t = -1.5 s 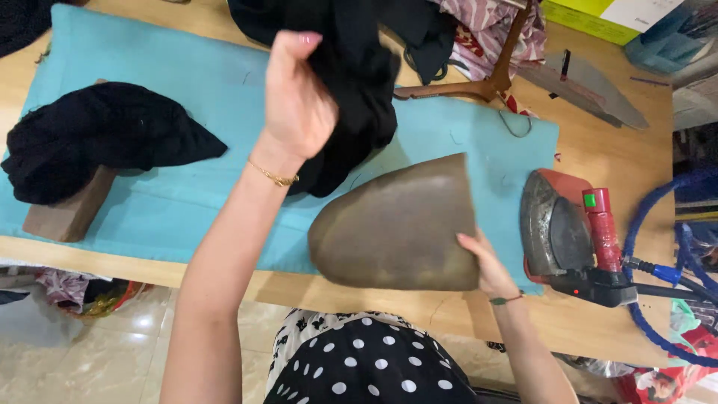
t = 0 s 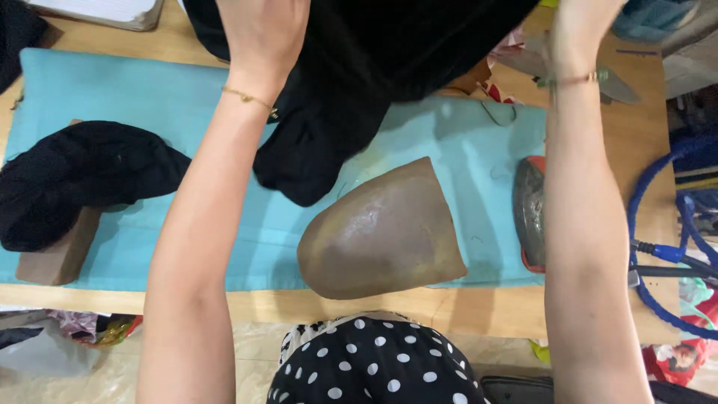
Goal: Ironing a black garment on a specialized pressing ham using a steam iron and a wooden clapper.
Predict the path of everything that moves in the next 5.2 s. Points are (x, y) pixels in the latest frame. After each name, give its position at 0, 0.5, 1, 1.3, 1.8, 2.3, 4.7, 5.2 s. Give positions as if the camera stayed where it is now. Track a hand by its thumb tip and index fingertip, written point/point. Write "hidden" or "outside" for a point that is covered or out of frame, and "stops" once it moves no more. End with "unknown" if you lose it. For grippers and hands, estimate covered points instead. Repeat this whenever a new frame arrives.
steam iron with red handle: (536, 215) (536, 215) (536, 215) (548, 207) (511, 224) (441, 228) (452, 243) (589, 249)
wooden clapper block: (58, 241) (58, 241) (58, 241) (58, 241) (58, 241) (58, 241) (79, 166) (406, 226)

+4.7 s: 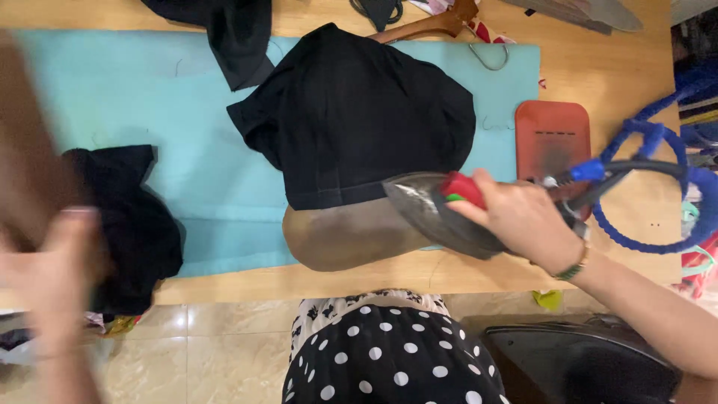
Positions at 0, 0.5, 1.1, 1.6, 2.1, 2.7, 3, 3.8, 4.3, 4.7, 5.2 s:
black garment: (357, 118) (357, 118) (357, 118) (357, 118) (365, 113) (362, 110) (363, 111) (355, 106) (337, 110) (343, 114) (340, 117)
steam iron with red handle: (469, 213) (613, 202) (589, 159) (591, 151) stops
wooden clapper block: (34, 157) (420, 195) (277, 118) (151, 136) stops
left hand: (84, 212)/(33, 198) (399, 227)/(409, 170) (269, 174)/(225, 128) (254, 170)/(215, 142) (319, 176)/(319, 177) (307, 158)/(317, 162) (272, 144)/(282, 153) (401, 153)/(397, 142) (291, 190)/(292, 176) (288, 181)/(288, 172) (277, 185)/(275, 173)
right hand: (453, 209)/(479, 179) (609, 164)/(638, 170) (566, 137)/(609, 104) (468, 186)/(460, 168) (463, 140)/(470, 146) (462, 138)/(467, 148) (465, 138)/(468, 145) (444, 160)/(444, 148) (436, 123)/(438, 115) (445, 136)/(458, 107) (501, 114)/(492, 96)

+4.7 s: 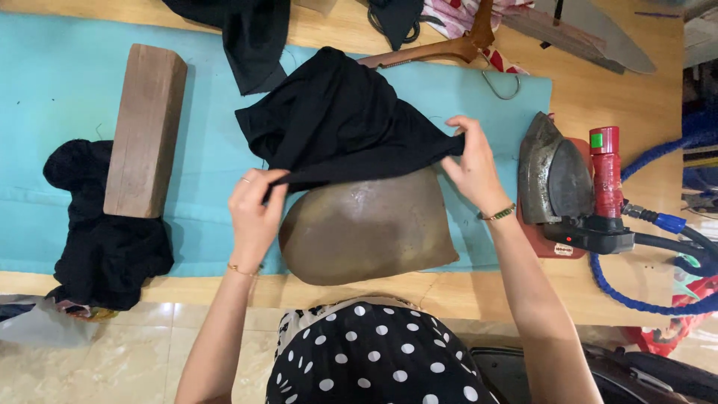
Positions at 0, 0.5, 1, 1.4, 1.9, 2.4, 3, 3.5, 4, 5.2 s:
black garment: (342, 123) (339, 126) (354, 143) stops
steam iron with red handle: (578, 183) (578, 183) (578, 183) (578, 183) (578, 183) (522, 190) (366, 222) (427, 227) (369, 225) (387, 233)
left hand: (282, 184)/(283, 175) (271, 187)/(269, 175) (306, 231)/(305, 218) (339, 249)/(334, 202) (345, 248)/(335, 200) (299, 243)/(285, 205) (227, 196)/(217, 174) (151, 170)/(108, 158) (177, 137)/(112, 111) (184, 139)/(110, 113)
right hand: (441, 154)/(456, 127) (498, 138)/(490, 119) (477, 198)/(475, 182) (423, 232)/(421, 195) (542, 167)/(571, 146) (530, 169)/(545, 150) (340, 241)/(372, 219) (413, 241)/(445, 222) (335, 244)/(373, 223) (364, 258)/(396, 230)

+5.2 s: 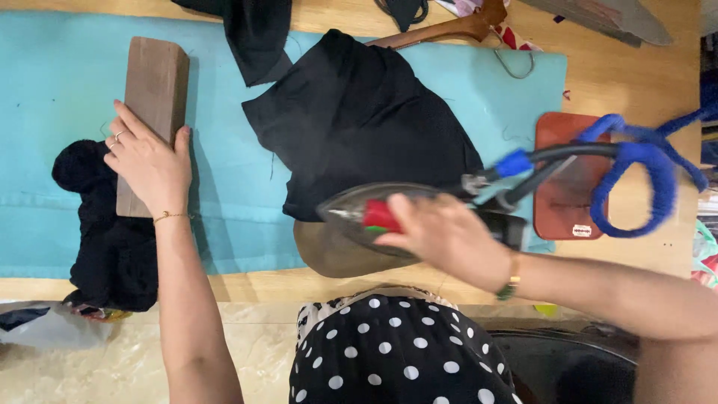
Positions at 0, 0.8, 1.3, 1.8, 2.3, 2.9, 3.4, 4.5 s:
black garment: (359, 126) (359, 126) (359, 126) (359, 126) (343, 132) (300, 128) (381, 102) (370, 118)
steam iron with red handle: (406, 220) (590, 178) (606, 174) (598, 162) stops
wooden clapper block: (153, 123) (456, 219) (450, 208) (178, 132) stops
left hand: (188, 133)/(112, 109) (433, 245)/(458, 197) (423, 233)/(442, 187) (204, 146)/(165, 111) (426, 171)/(415, 139) (214, 132)/(209, 112) (289, 151)/(306, 123) (378, 229)/(373, 185)
right hand: (381, 247)/(414, 217) (614, 135)/(635, 142) (596, 148)/(644, 117) (474, 187)/(471, 158) (433, 152)/(428, 136) (408, 109)/(399, 94) (534, 112)/(533, 68) (429, 185)/(434, 183)

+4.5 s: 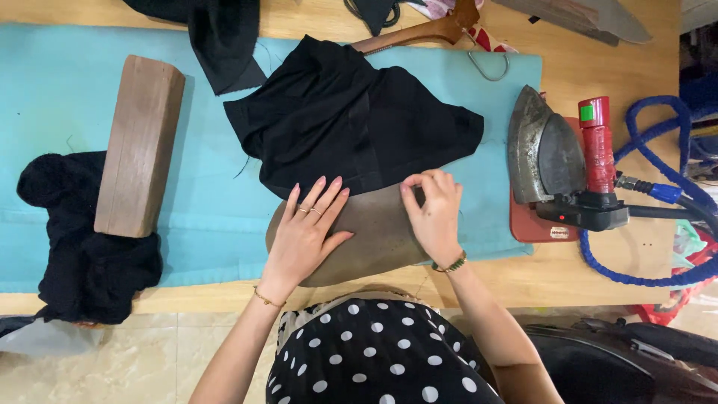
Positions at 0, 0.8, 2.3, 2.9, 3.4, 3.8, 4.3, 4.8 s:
steam iron with red handle: (567, 159) (551, 157) (382, 190) (439, 179) (545, 203) (575, 173) (558, 170) (558, 170)
wooden clapper block: (139, 146) (139, 146) (135, 143) (138, 144) (168, 131) (413, 181) (322, 133) (123, 152)
left hand: (353, 235)/(346, 191) (314, 225)/(299, 194) (164, 144)/(117, 123) (179, 146)/(117, 124) (196, 155)/(141, 119) (402, 211)/(422, 163) (322, 173)/(314, 120) (206, 161)/(173, 126)
right hand: (404, 189)/(409, 187) (564, 124)/(575, 127) (366, 202)/(387, 169) (422, 184)/(442, 155) (549, 172)/(565, 169) (591, 121)/(605, 138) (444, 186)/(447, 150) (397, 191)/(379, 170)

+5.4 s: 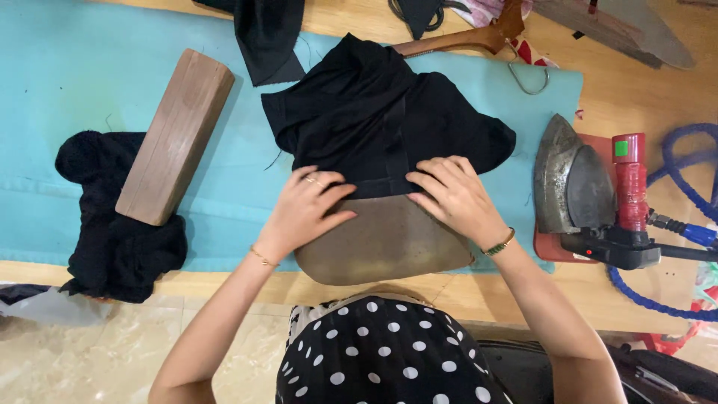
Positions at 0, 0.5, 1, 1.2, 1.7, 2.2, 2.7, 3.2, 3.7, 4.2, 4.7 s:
black garment: (381, 123) (383, 122) (378, 117) (374, 117) (369, 119) (356, 121) (343, 125) (357, 33) (374, 114) stops
left hand: (353, 214)/(349, 188) (368, 203)/(388, 177) (330, 157)/(334, 161) (316, 152)/(322, 159) (319, 154)/(322, 156) (292, 164)/(293, 154) (244, 189)/(243, 174) (195, 32)/(187, 13) (277, 198)/(279, 185) (316, 213)/(314, 186) (364, 224)/(352, 180)
right hand: (413, 194)/(412, 175) (462, 187)/(459, 169) (460, 168)/(459, 158) (454, 184)/(452, 162) (482, 154)/(479, 154) (451, 169)/(453, 157) (472, 130)/(468, 118) outside (502, 153)/(498, 141) (446, 180)/(445, 148) (426, 178)/(419, 146)

